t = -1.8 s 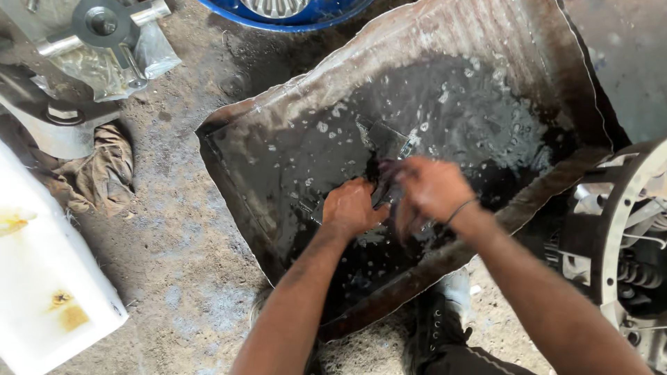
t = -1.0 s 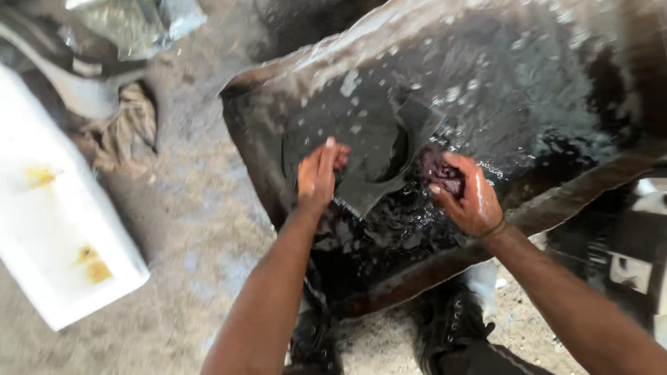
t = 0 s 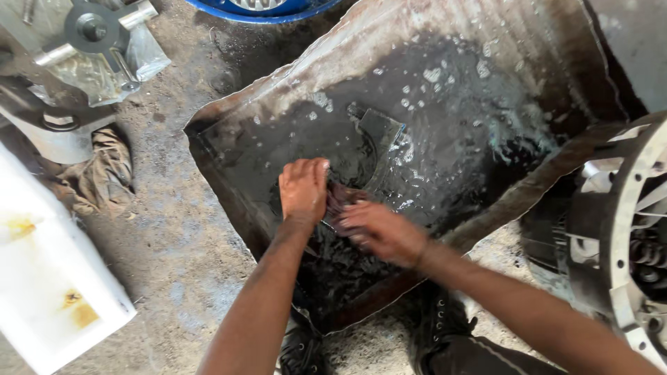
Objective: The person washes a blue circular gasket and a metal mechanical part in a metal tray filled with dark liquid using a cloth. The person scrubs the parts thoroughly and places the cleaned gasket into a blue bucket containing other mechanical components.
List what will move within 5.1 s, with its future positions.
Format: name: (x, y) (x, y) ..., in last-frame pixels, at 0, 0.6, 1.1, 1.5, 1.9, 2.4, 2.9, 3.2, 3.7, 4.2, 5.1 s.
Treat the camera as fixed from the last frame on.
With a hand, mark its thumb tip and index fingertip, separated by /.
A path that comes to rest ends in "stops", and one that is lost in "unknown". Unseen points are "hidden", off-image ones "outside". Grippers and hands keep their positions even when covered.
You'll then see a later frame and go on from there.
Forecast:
curved dark metal bearing cap with bolts: (356, 175) (358, 168) (349, 154) (341, 159) (324, 155) (302, 167) (311, 149) (307, 150) (293, 147) stops
wet maroon cloth: (346, 206) (436, 139) (432, 136) (413, 145) (389, 140) (384, 81) (365, 118) (406, 123) (390, 132) (376, 126) (349, 139)
left hand: (324, 163)/(323, 160) (386, 183)/(365, 174) (370, 160)/(354, 169) (368, 167)/(352, 159) (343, 143)/(328, 156) (316, 124)/(314, 124) (333, 136)/(298, 119) (323, 122)/(297, 125) (284, 116)/(292, 127) (277, 116)/(291, 127) (293, 114)/(282, 128)
right hand: (355, 239)/(346, 224) (396, 184)/(414, 147) (414, 162)/(437, 127) (391, 165)/(406, 126) (385, 149)/(393, 127) (434, 32)/(393, 28) (372, 78)/(362, 91) (384, 127)/(410, 105) (370, 151)/(380, 123) (412, 107)/(368, 102) (329, 133)/(340, 136)

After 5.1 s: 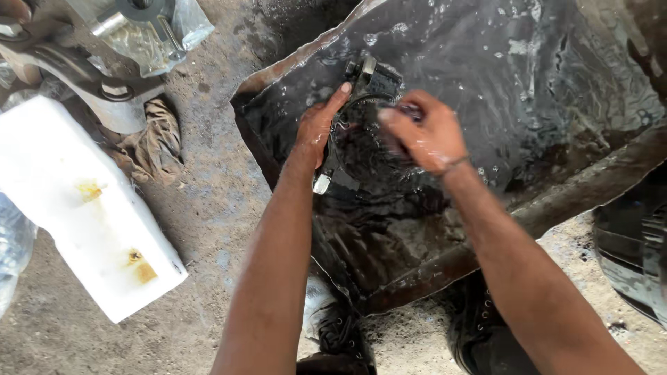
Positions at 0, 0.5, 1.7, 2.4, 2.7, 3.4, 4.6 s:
curved dark metal bearing cap with bolts: (342, 125) (343, 124) (351, 132) (350, 132) (349, 127) (347, 132) (406, 182)
wet maroon cloth: (406, 120) (409, 124) (417, 123) (361, 162) (362, 164) (412, 139) (474, 91)
left hand: (347, 90)/(335, 104) (339, 87)/(344, 94) (353, 100)/(356, 102) (351, 100)/(352, 101) (348, 99)/(351, 100) (347, 98)/(353, 102) (425, 137)/(423, 136)
right hand: (384, 113)/(397, 116) (400, 124)/(407, 112) (412, 162)/(408, 139) (360, 176)/(349, 166) (355, 183)/(349, 156) (412, 148)/(419, 124) (496, 21)/(484, 55)

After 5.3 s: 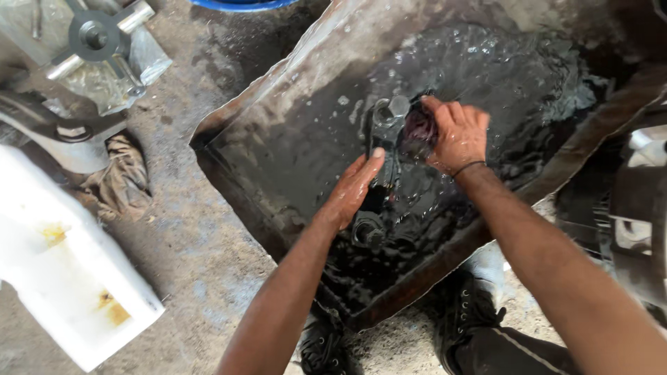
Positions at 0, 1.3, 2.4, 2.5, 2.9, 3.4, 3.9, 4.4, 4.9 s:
curved dark metal bearing cap with bolts: (379, 172) (381, 196) (384, 180) (379, 178) (391, 171) (389, 154) (384, 167) (384, 167) (385, 175)
wet maroon cloth: (420, 130) (389, 172) (452, 169) (452, 169) (441, 145) (481, 110) (431, 58) (427, 143) (469, 166)
left hand: (375, 153)/(389, 159) (390, 176)/(400, 165) (344, 131)/(340, 123) (365, 125)/(358, 129) (411, 161)/(368, 132) (408, 144)/(392, 116) (405, 144)/(371, 122) (395, 141)/(405, 162) (394, 190)/(403, 187)
right hand: (421, 153)/(425, 106) (401, 144)/(380, 156) (374, 157)/(383, 162) (400, 150)/(408, 162) (416, 159)/(431, 136) (543, 62)/(500, 68) (466, 1)/(444, 26) (419, 164)/(420, 133) (522, 124)/(467, 143)

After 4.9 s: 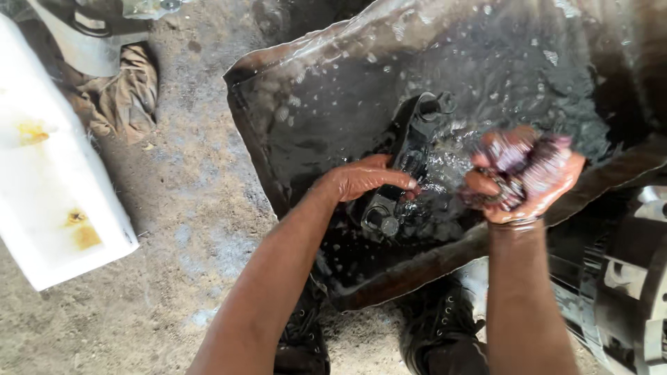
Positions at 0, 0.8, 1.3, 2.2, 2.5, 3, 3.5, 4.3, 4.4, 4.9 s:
curved dark metal bearing cap with bolts: (404, 165) (419, 150) (422, 169) (415, 164) (406, 166) (409, 164) (417, 161) (410, 162) stops
wet maroon cloth: (516, 169) (370, 217) (399, 223) (416, 227) (402, 239) (356, 228) (364, 241) (357, 242) (356, 238) (356, 245)
left hand: (412, 181)/(416, 182) (428, 163)/(422, 172) (445, 181)/(425, 198) (433, 163)/(418, 174) (430, 163)/(425, 179) (431, 167)/(423, 186) (432, 169)/(425, 182) stops
right hand: (567, 143)/(512, 149) (362, 235)/(377, 196) (389, 255)/(390, 249) (401, 243)/(410, 216) (390, 270)/(395, 242) (367, 256)/(358, 230) (388, 273)/(373, 244) (396, 270)/(370, 237) (371, 265)/(361, 229) (378, 277)/(369, 249)

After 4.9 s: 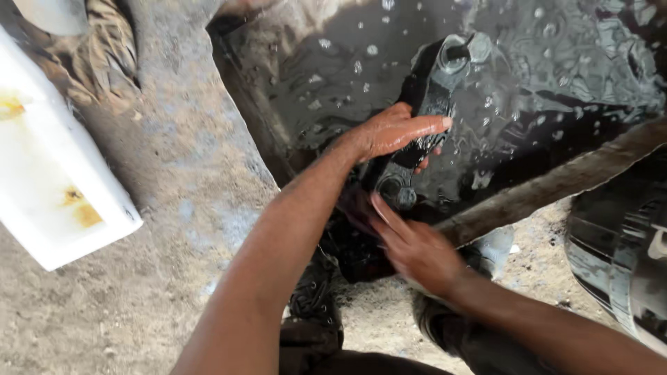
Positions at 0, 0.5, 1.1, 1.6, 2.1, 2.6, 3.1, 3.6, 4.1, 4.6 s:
curved dark metal bearing cap with bolts: (423, 119) (425, 123) (427, 125) (421, 123) (429, 123) (462, 76) (444, 112) (462, 126) (531, 33) outside
wet maroon cloth: (363, 214) (427, 183) (424, 205) (443, 166) (515, 145) (502, 131) (483, 148) stops
left hand: (446, 123)/(437, 140) (451, 125)/(441, 145) (447, 127)/(437, 144) (446, 116)/(433, 149) (434, 94)/(433, 118) (457, 97)/(410, 67) (457, 108)/(413, 106) (357, 64)/(341, 29) (351, 55)/(330, 22) (346, 53)/(326, 21)
right hand: (388, 246)/(377, 218) (423, 215)/(417, 196) (411, 204)/(419, 198) (436, 189)/(443, 147) (573, 119)/(529, 113) (546, 71)/(495, 83) (459, 110)/(474, 113) (439, 90)/(415, 102) (487, 48)/(446, 72) (461, 46)/(452, 58)

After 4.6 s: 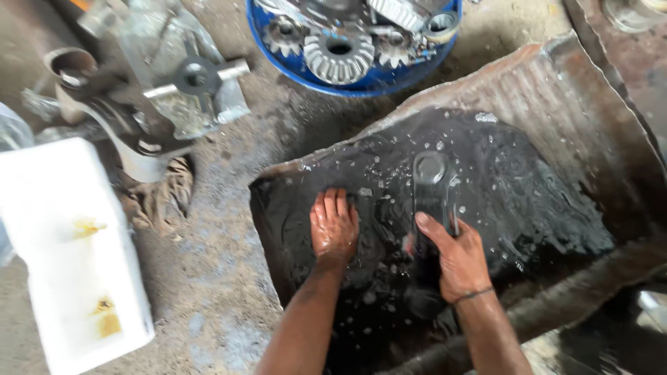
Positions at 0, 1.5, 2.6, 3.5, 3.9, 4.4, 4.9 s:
curved dark metal bearing cap with bolts: (431, 229) outside (356, 78) stops
left hand: (353, 208)/(340, 188) (353, 226)/(347, 197) (364, 194)/(361, 193) (424, 207)/(423, 220) (448, 218)/(432, 205) (312, 160)/(390, 154) (412, 201)/(399, 189)
right hand: (425, 222)/(423, 226) (351, 5)/outside (416, 175)/(433, 168) (431, 199)/(435, 197) (534, 251)/(513, 232) (637, 345)/(540, 280) (439, 232)/(430, 213)

